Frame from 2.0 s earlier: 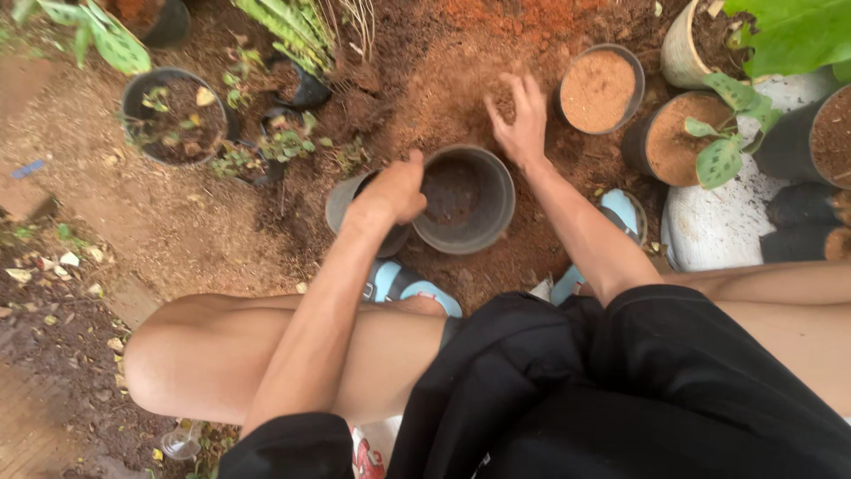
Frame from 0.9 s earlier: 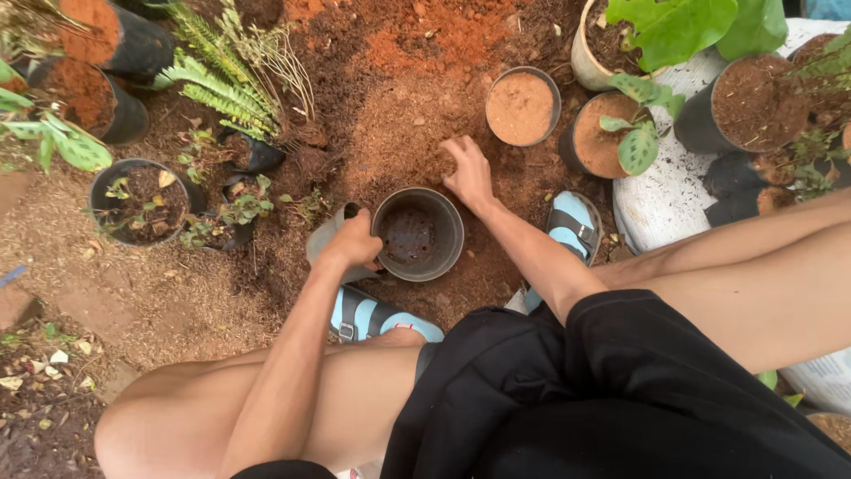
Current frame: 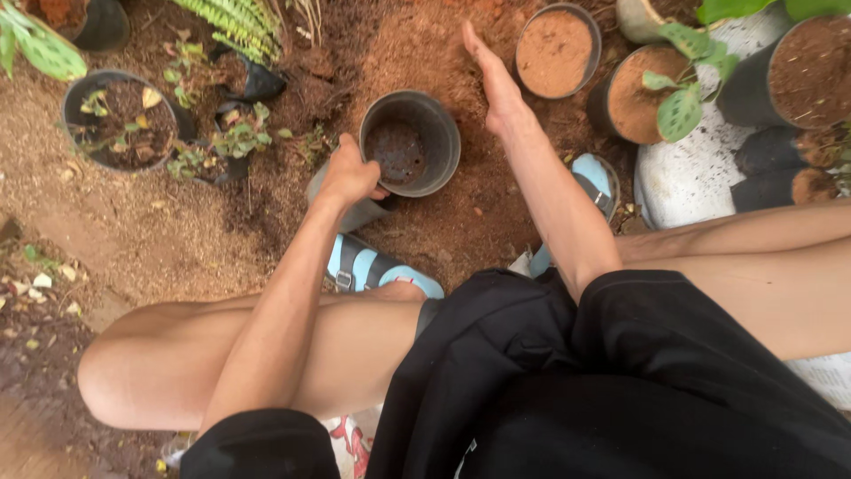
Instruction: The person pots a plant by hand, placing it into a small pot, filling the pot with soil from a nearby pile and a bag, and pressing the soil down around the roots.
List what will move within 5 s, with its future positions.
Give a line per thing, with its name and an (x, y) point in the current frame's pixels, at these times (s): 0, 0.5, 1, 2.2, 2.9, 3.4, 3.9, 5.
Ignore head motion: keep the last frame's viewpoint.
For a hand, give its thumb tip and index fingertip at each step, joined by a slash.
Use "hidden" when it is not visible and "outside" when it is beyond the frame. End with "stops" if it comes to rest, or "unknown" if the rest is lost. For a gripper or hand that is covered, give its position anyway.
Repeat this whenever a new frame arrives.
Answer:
round gray plastic pot: (408, 144) (396, 142) (355, 134) (406, 134) (404, 134) (400, 134) (380, 142) (366, 138)
round gray plastic pot: (340, 202) (336, 192) (338, 195) (345, 201) (328, 185) (214, 222) stops
left hand: (369, 164)/(358, 149) (366, 166)/(339, 141) (313, 161)/(296, 137) (374, 169)/(365, 150) (290, 166)/(263, 128) (170, 218)/(139, 203) (336, 165)/(321, 142) (330, 154)/(317, 135)
right hand: (465, 41)/(463, 43) (455, 95)/(492, 62) (444, 133)/(439, 89) (425, 129)/(408, 127) (413, 92)/(415, 73) (414, 98)/(428, 87) (448, 83)/(472, 54) (496, 39)/(513, 3)

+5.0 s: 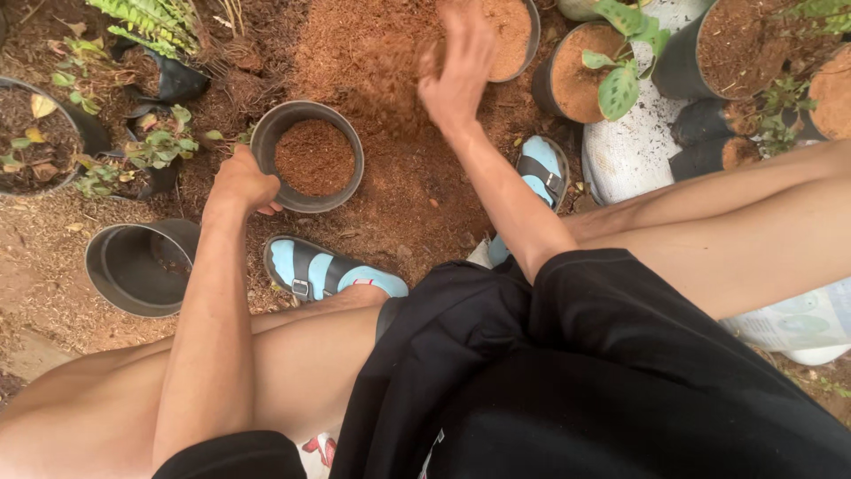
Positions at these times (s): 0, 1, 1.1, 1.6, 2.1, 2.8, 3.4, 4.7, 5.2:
left hand: (270, 180)/(253, 158) (263, 193)/(235, 163) (265, 192)/(238, 162) (265, 189)/(237, 161) (262, 185)/(227, 151) (260, 187)/(227, 153) (264, 185)/(258, 168) (253, 180)/(257, 173) (249, 175)/(249, 168)
right hand: (438, 42)/(452, 6) (394, 145)/(371, 116) (394, 117)/(366, 85) (374, 160)/(363, 119) (343, 131)/(334, 72) (375, 70)/(383, 26) (377, 80)/(384, 70) (365, 100)/(342, 43) (310, 91)/(315, 81)

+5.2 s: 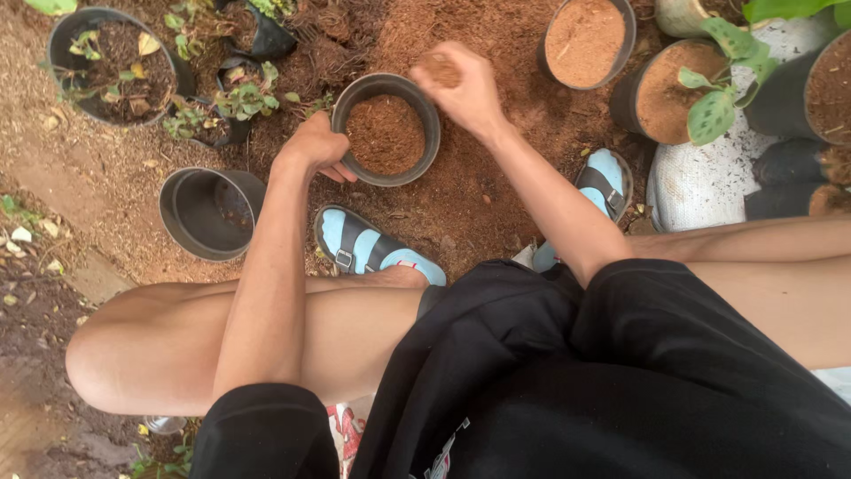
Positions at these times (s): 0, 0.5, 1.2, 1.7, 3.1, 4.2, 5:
right hand: (415, 74)/(420, 64) (462, 37)/(473, 13) (386, 32)/outside (459, 47)/(467, 43) (459, 57)/(500, 28) (439, 53)/(442, 47) (387, 110)/(369, 97)

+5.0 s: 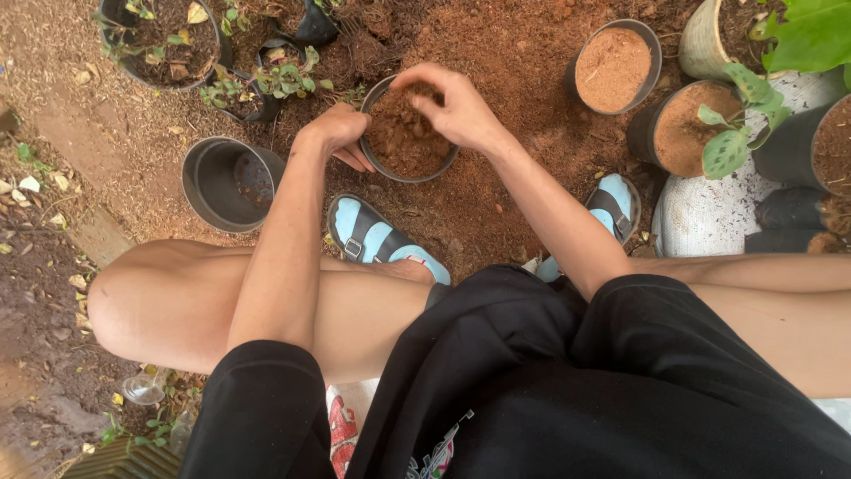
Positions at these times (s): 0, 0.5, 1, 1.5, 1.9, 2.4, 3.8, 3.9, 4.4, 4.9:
left hand: (362, 124)/(371, 135) (361, 132)/(374, 136) (367, 130)/(376, 124) (371, 131)/(385, 129) (367, 133)/(378, 133) (366, 140)/(369, 142) (374, 144)/(374, 147) (377, 146)/(375, 153) (370, 140)/(369, 146) (378, 134)/(372, 148)
right hand: (411, 103)/(395, 88) (399, 159)/(387, 123) (387, 163)/(393, 106) (619, 49)/(657, 36) (602, 61)/(605, 67) (657, 15)/(628, 53) (392, 143)/(391, 117) (389, 151)/(394, 123) (396, 112)/(390, 99) (417, 153)/(390, 116)

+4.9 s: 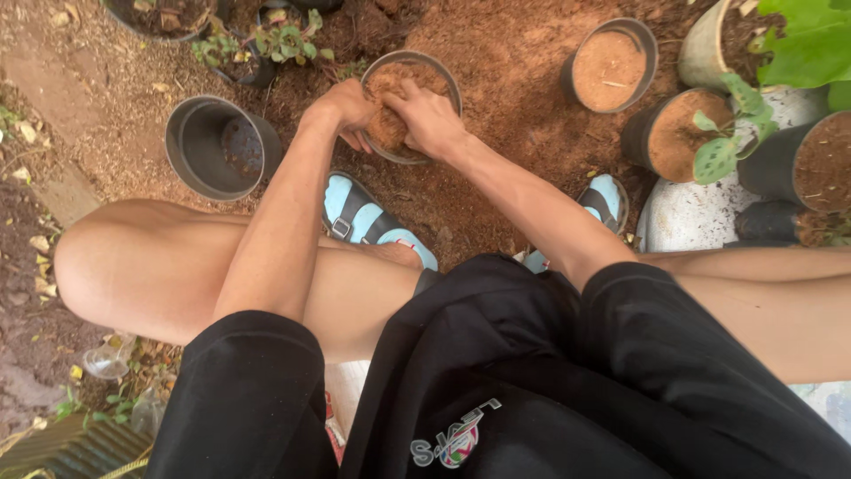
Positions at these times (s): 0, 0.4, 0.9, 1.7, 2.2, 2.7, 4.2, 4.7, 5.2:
round gray plastic pot: (411, 105) (409, 109) (412, 104) (412, 98) (410, 98) (404, 104) (401, 127) stops
green fern plant: hidden hidden hidden hidden hidden hidden (372, 45) (382, 101) (400, 94)
left hand: (375, 110)/(367, 125) (359, 110)/(357, 111) (371, 120)/(373, 127) (361, 106)/(357, 104) (369, 109)/(376, 121) (361, 110)/(360, 115) (402, 71)/(382, 38) (401, 132)/(391, 113) (388, 121)/(386, 114)
right hand: (413, 135)/(388, 95) (413, 74)/(399, 52) (395, 141)/(392, 100) (450, 66)/(430, 64) (408, 116)/(411, 109) (402, 48)/(389, 34) (409, 89)/(399, 24) (428, 110)/(436, 60) (422, 122)/(418, 96)

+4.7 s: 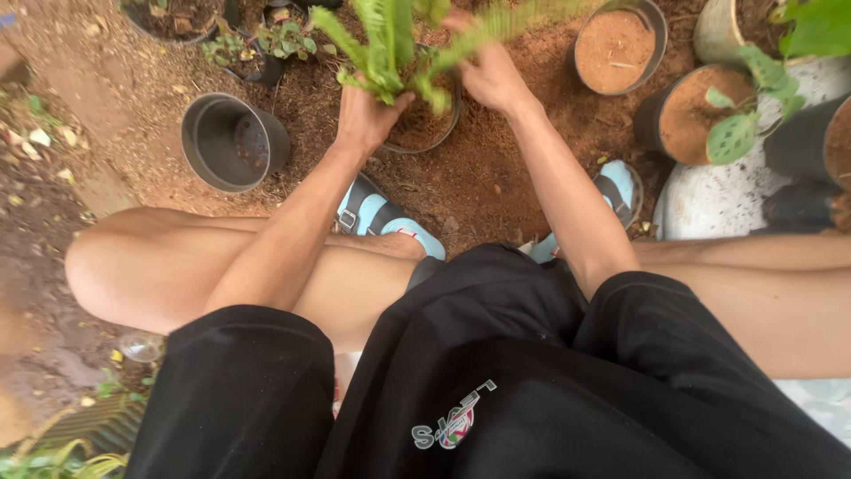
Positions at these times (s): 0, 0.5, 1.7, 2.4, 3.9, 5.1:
green fern plant: (386, 56) (384, 49) (386, 37) (376, 35) (360, 22) (342, 64)
left hand: (411, 96)/(400, 77) (398, 87)/(396, 80) (419, 85)/(395, 62) (417, 82)/(393, 53) (421, 58)/(404, 40) (410, 83)/(396, 61)
right hand: (438, 73)/(444, 18) (433, 86)/(428, 59) (478, 92)/(475, 76) (448, 79)/(424, 45) outside outside

